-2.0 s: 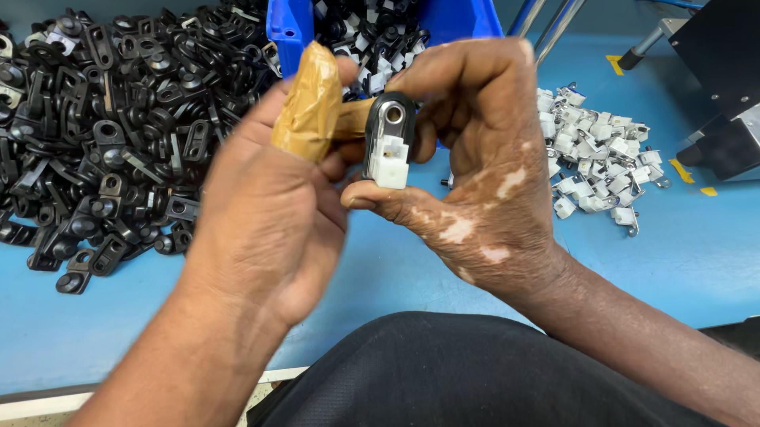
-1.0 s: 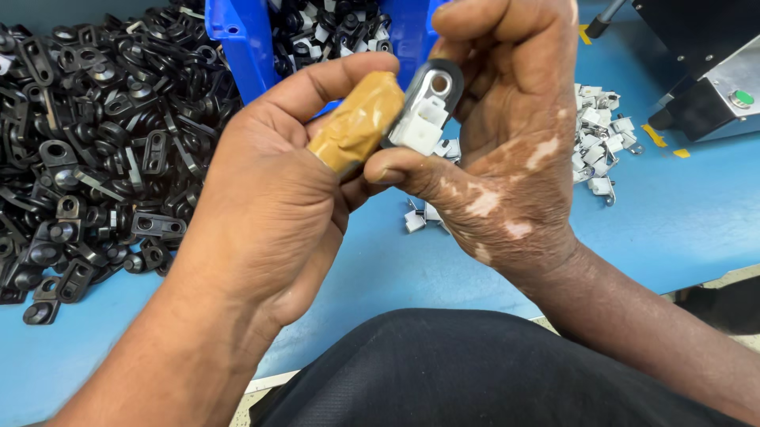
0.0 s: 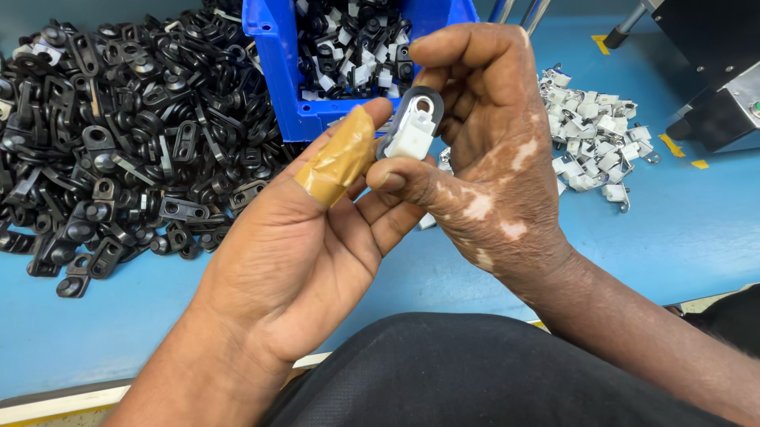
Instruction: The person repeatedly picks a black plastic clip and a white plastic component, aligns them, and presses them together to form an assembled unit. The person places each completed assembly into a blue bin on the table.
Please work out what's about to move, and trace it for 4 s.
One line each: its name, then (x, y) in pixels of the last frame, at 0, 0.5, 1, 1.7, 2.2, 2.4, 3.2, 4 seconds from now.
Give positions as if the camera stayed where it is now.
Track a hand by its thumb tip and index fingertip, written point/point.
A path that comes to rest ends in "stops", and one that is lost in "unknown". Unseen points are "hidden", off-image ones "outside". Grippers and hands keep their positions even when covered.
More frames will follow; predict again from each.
black clip with white component assembled: (411, 126) (366, 146) (394, 159) (374, 144) (383, 219) (394, 67) hidden hidden
black plastic clip: hidden hidden hidden hidden hidden hidden (309, 170) (388, 131)
white plastic component: hidden hidden hidden hidden hidden hidden (450, 167) (423, 131)
left hand: (347, 118)/(392, 110) (313, 140)/(350, 122) (360, 208)/(364, 143) (366, 170)/(351, 101) (385, 270)/(381, 216) (284, 216)/(266, 183) (309, 197)/(302, 135) (368, 115)/(395, 132)
right hand: (383, 190)/(432, 67) (388, 190)/(371, 94) (397, 192)/(411, 134) (394, 186)/(411, 129) (400, 248)/(398, 215) (439, 112)/(466, 31) (450, 179)/(442, 169) (439, 150)/(427, 113)

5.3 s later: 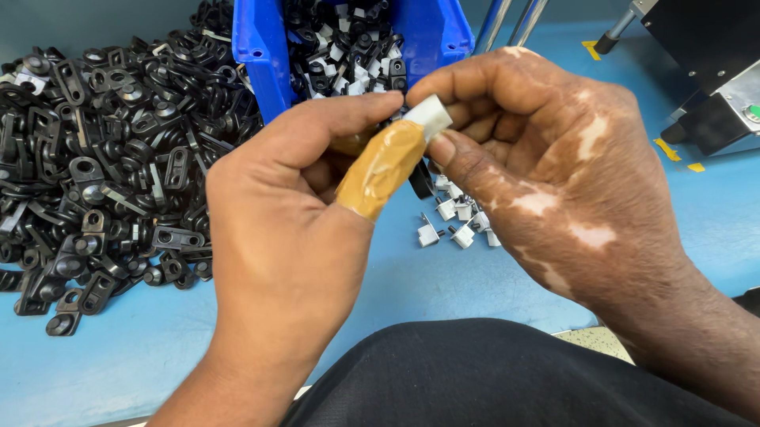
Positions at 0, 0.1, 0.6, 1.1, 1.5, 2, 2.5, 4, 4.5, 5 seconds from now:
black plastic clip: (416, 168) (401, 130) (402, 155) (405, 120) (411, 126) (497, 81) (310, 123) (442, 30) (391, 171) hidden
white plastic component: (429, 117) (426, 107) (414, 117) (424, 92) (445, 99) (520, 72) (372, 102) (442, 73) (399, 174) hidden
left hand: (404, 154)/(398, 101) (414, 161)/(398, 98) (351, 143)/(382, 141) (367, 133)/(357, 55) (417, 41)/outside (468, 110)/(445, 76) (275, 129)/(262, 107) (424, 76)/(409, 13) (378, 175)/(379, 157) (250, 207)/(241, 181)
right hand: (427, 145)/(416, 103) (432, 139)/(422, 93) (424, 147)/(407, 91) (430, 136)/(435, 64) (441, 135)/(474, 71) (507, 113)/(550, 57) (328, 141)/(337, 100) (404, 116)/(470, 33) (377, 209)/(386, 163) (455, 210)/(459, 181)

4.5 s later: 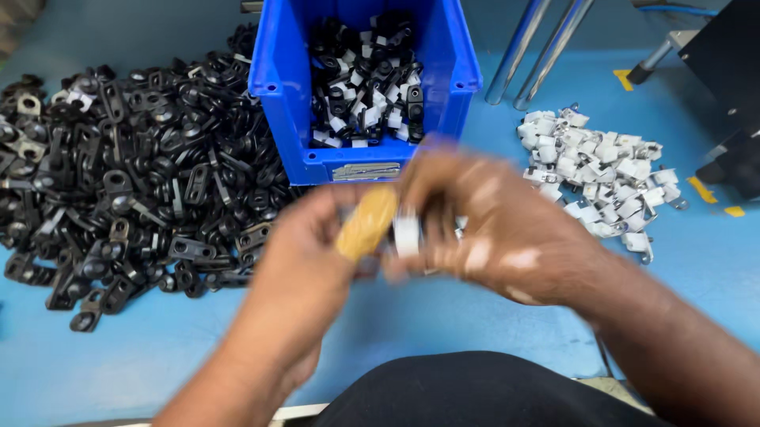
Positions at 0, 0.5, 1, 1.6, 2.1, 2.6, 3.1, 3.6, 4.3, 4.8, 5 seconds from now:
black plastic clip: hidden hidden (337, 255) (369, 248) (345, 221) (357, 242) (355, 255) (383, 239) (391, 155) (360, 107) (371, 171)
white plastic component: hidden hidden (398, 247) (385, 219) (380, 242) (376, 209) (397, 230) (427, 205) (463, 162) (420, 173) (406, 191)
left hand: (384, 234)/(387, 212) (257, 256)/(249, 232) (316, 265)/(341, 244) (342, 197)/(385, 219) (326, 216)/(367, 232) (337, 252)/(328, 177) (335, 192)/(340, 153) (360, 202)/(354, 166) (317, 111)/(320, 73) (354, 150)/(334, 76) (319, 106)/(326, 63)
right hand: (381, 277)/(392, 226) (468, 263)/(473, 227) (395, 247)/(404, 232) (393, 244)/(392, 201) (380, 253)/(372, 216) (385, 245)/(382, 194) (388, 278)/(416, 193) (391, 241)/(451, 150) (426, 193)/(439, 144) (397, 220)/(424, 122) (381, 242)/(425, 159)

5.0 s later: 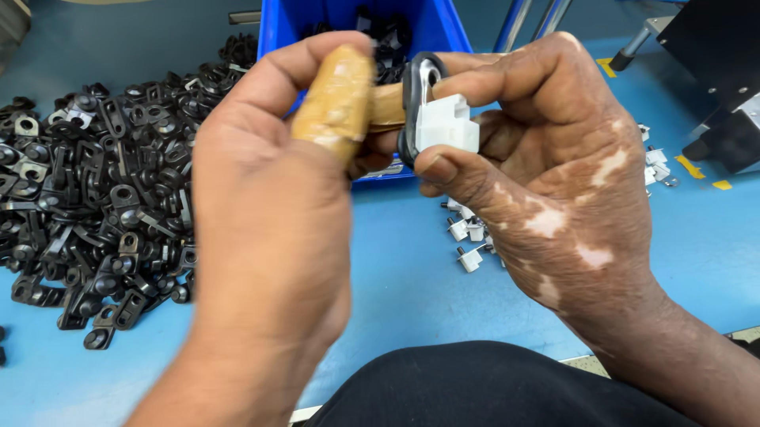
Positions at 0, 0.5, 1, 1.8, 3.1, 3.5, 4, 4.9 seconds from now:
black plastic clip: (416, 109) (381, 181) (299, 186) (280, 331) hidden hidden hidden hidden
white plastic component: (444, 125) (402, 189) (319, 208) (277, 325) hidden hidden hidden hidden
left hand: (379, 52)/(381, 21) (387, 133)/(371, 90) (246, 127)/(279, 118) (231, 299)/(261, 290) (198, 321)/(178, 300) (185, 328)/(154, 299) (52, 389)/(44, 362) outside
right hand: (424, 168)/(458, 100) (380, 234)/(426, 153) (291, 263)/(331, 181) (276, 330)/(302, 315) (425, 232)/(462, 172) (390, 282)/(398, 230) (446, 304)/(460, 227) (458, 290)/(473, 217)

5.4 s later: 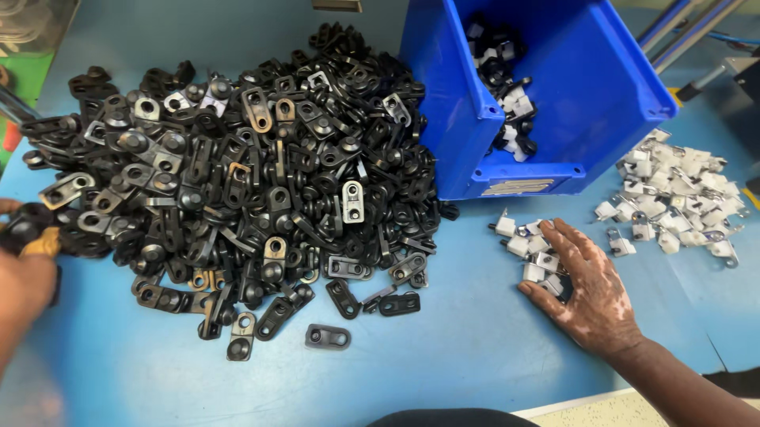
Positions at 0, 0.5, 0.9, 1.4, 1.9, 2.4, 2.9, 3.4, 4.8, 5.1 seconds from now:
black plastic clip: (24, 228) (113, 189) (221, 142) (220, 237) (359, 284) (359, 278) (345, 278) (331, 295) hidden (324, 272)
left hand: (69, 272)/(40, 264) (108, 172)/(62, 156) (231, 151)/(227, 118) (225, 262)/(227, 228) (358, 309)/(356, 282) (371, 300)/(353, 287) (366, 306)/(356, 294) (354, 306)/(363, 275) (330, 321)/(358, 268) (329, 325)/(352, 276)
right hand: (520, 289)/(545, 223) (469, 272)/(491, 210) (448, 261)/(468, 201) (435, 261)/(455, 200) (409, 272)/(414, 220) (429, 278)/(430, 242) (441, 271)/(445, 234) (434, 268)/(427, 238) (429, 269)/(428, 252) (424, 266)/(426, 253)

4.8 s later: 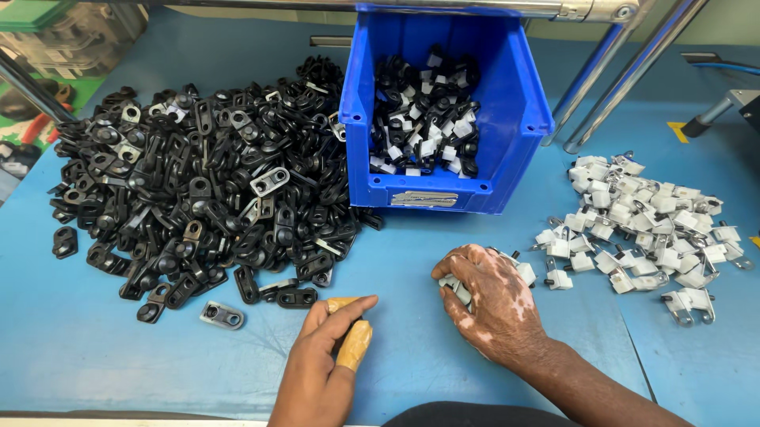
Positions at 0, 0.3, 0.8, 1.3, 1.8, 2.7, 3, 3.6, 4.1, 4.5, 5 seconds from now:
black plastic clip: hidden (356, 313) (389, 279) (435, 240) (462, 257) (453, 255) (492, 245) (502, 218) (500, 195) (484, 179) (478, 235)
white plastic component: hidden hidden (464, 239) (464, 229) (462, 228) (477, 235) (518, 211) (538, 201) (556, 198) (534, 191) (488, 258)
left hand: (346, 353)/(373, 297) (342, 356)/(364, 303) (375, 274)/(389, 257) (405, 222)/(425, 240) (435, 242)/(438, 231) (440, 236)/(452, 198) (483, 222)/(475, 191) (475, 207)/(470, 184) (460, 214)/(472, 157) (448, 202)/(445, 165) (473, 212)/(479, 162)
right hand: (443, 295)/(441, 277) (437, 291)/(437, 278) (457, 250)/(449, 235) (469, 243)/(464, 215) (467, 246)/(458, 221) (481, 256)/(499, 220) (505, 240)/(533, 198) (514, 231)/(538, 172) (517, 215)/(523, 192) (490, 209)/(499, 178) (464, 299)/(514, 234)

